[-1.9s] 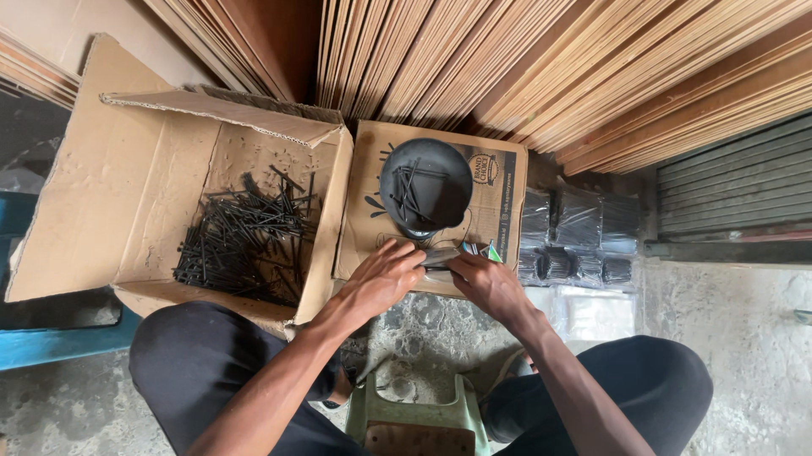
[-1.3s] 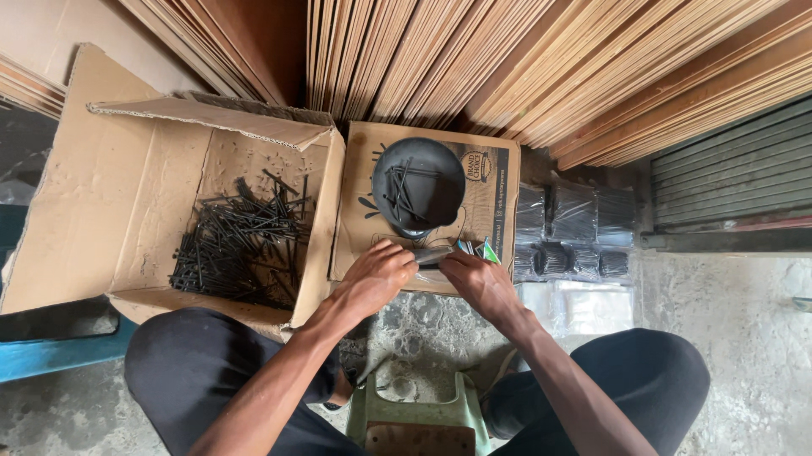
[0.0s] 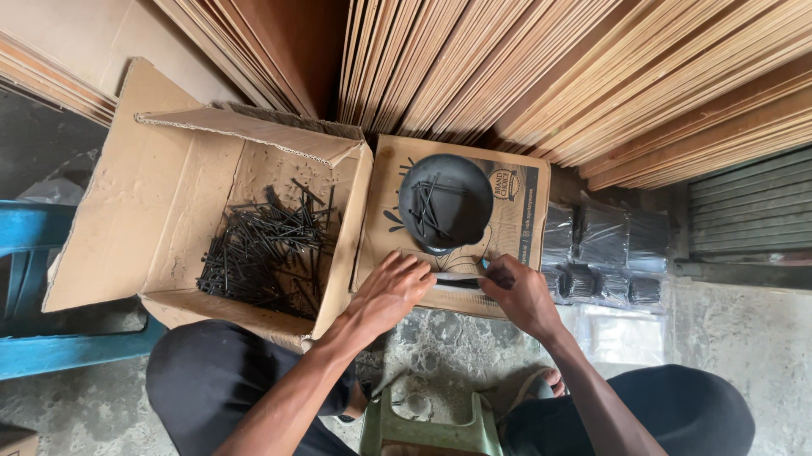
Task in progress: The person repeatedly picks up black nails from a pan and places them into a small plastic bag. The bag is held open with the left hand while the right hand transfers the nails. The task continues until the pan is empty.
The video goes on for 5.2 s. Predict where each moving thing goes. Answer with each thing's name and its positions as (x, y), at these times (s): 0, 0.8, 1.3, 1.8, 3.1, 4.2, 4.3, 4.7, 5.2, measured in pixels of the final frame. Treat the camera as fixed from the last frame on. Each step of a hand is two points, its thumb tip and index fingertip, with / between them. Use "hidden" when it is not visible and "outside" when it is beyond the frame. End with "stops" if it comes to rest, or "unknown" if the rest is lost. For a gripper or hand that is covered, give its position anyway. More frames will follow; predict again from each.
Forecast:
small bunch of black nails: hidden hidden (435, 209) (438, 210) (474, 224) (461, 285) hidden hidden hidden
left hand: (412, 293)/(426, 283) (427, 311)/(437, 304) (425, 308)/(437, 303) (427, 308)/(441, 300) (429, 306)/(438, 299) (419, 300)/(438, 290) (421, 299)/(440, 290) (419, 297)/(435, 291) (420, 294)/(431, 289)
right hand: (481, 284)/(486, 274) (455, 217)/(456, 223) (460, 220)/(461, 214) (438, 207)/(451, 199) (470, 233)/(476, 226) (464, 294)/(459, 285) (467, 293)/(462, 285) stops

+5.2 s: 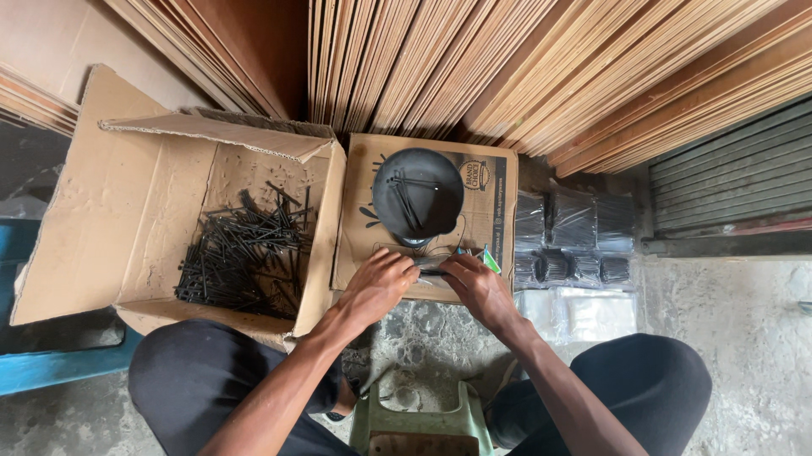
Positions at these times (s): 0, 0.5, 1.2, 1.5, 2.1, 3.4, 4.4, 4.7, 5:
small bunch of black nails: hidden hidden hidden hidden (401, 197) (403, 192) (404, 203) (426, 204) (465, 266)
left hand: (398, 284)/(407, 279) (422, 288)/(425, 256) (415, 272)/(423, 262) (414, 279)/(423, 261) (407, 288)/(438, 273) (415, 289)/(429, 283) (405, 287)/(409, 291) (404, 286)/(408, 290) (405, 289)/(417, 291)
right hand: (445, 277)/(439, 269) (447, 277)/(439, 272) (453, 277)/(441, 283) (446, 279)/(443, 286) (452, 277)/(441, 286) (406, 199)/(415, 195) (407, 216)/(418, 208) (423, 206)/(430, 200) (452, 269)/(451, 259)

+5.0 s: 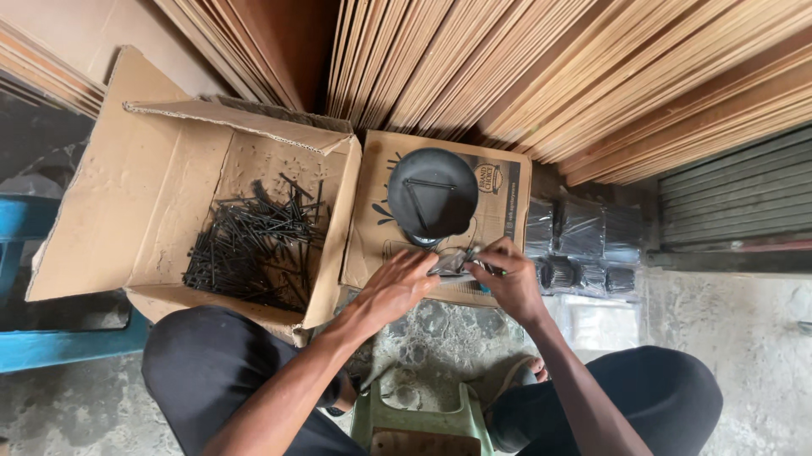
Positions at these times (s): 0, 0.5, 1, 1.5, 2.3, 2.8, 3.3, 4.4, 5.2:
small bunch of black nails: (482, 265) (455, 270) hidden hidden hidden hidden hidden hidden hidden
left hand: (419, 286)/(430, 288) (412, 285)/(429, 282) (415, 277)/(428, 278) (429, 287)/(435, 256) (427, 262)/(426, 264) (418, 254)/(416, 258) (435, 268)/(431, 273) stops
right hand: (466, 268)/(466, 258) (460, 277)/(456, 269) (458, 278)/(452, 271) (459, 274)/(456, 265) (478, 271)/(470, 266) (473, 260)/(473, 249) (486, 292)/(478, 239) (454, 290)/(453, 258) (474, 281)/(467, 270)

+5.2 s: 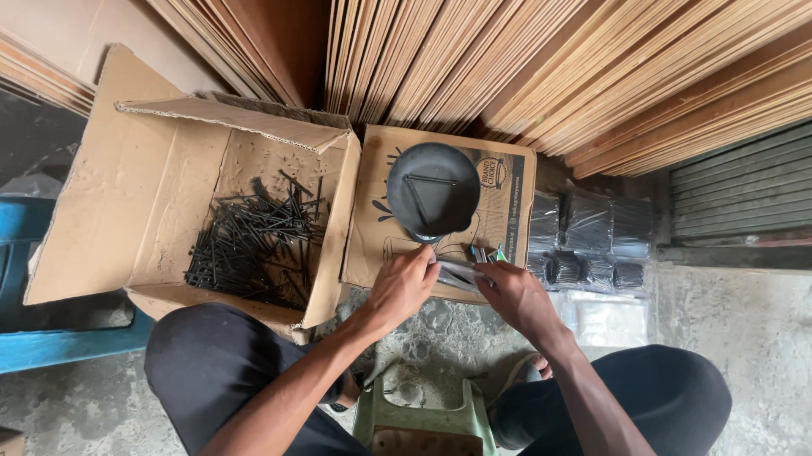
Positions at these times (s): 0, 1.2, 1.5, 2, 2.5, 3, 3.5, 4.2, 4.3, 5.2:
small bunch of black nails: (416, 200) (416, 200) (415, 202) (445, 192) (423, 177) (433, 173) (489, 250) (465, 264) (466, 266) (458, 264)
left hand: (435, 269)/(433, 271) (423, 272)/(438, 257) (424, 271)/(438, 258) (425, 276)/(441, 259) (426, 272)/(439, 259) (428, 272)/(436, 260) (421, 264)/(438, 257) stops
right hand: (477, 282)/(470, 271) (437, 212)/(443, 207) (414, 224)/(430, 210) (436, 195)/(436, 194) (431, 186)/(432, 176) (429, 175)/(432, 170) (491, 254)/(493, 246) (473, 270)/(463, 260) (468, 271)/(462, 260) (466, 268)/(458, 264)

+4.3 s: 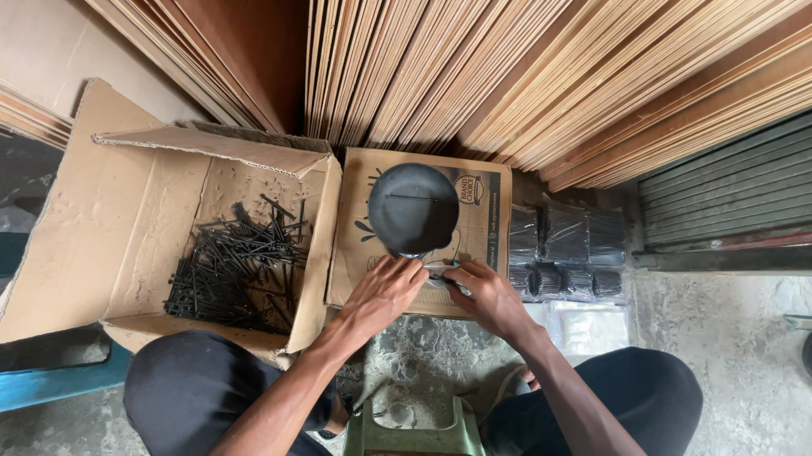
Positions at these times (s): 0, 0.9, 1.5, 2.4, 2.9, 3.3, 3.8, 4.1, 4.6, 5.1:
small clear plastic bag: (439, 277) (437, 279) (442, 276) (449, 282) (449, 283) (446, 284) (445, 283) (450, 280) stops
single black nail: (409, 196) (409, 196) (409, 196) (403, 196) (423, 213) (455, 290) hidden hidden hidden hidden
right hand: (448, 287)/(441, 276) (446, 284)/(437, 280) (445, 293)/(445, 275) (426, 200)/(415, 194) (434, 235)/(431, 229) (461, 296)/(455, 286) (454, 301)/(453, 282) (470, 295)/(470, 288) (484, 284)/(478, 283) (446, 298)/(450, 271)

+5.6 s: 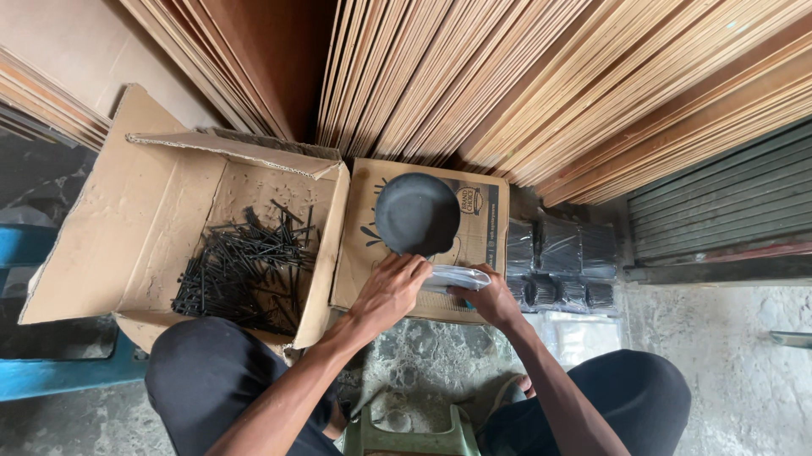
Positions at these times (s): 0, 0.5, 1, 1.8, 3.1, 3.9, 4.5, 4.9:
left hand: (408, 276)/(428, 275) (410, 278)/(433, 275) (410, 279)/(434, 275) (429, 293)/(436, 271) (426, 288)/(434, 280) (429, 277)/(437, 269) stops
right hand: (450, 293)/(459, 278) (450, 298)/(452, 280) (450, 299)/(451, 280) (450, 303)/(454, 290) (456, 295)/(457, 286) (475, 284)/(473, 277) (485, 289)/(482, 284) (485, 290)/(482, 283)

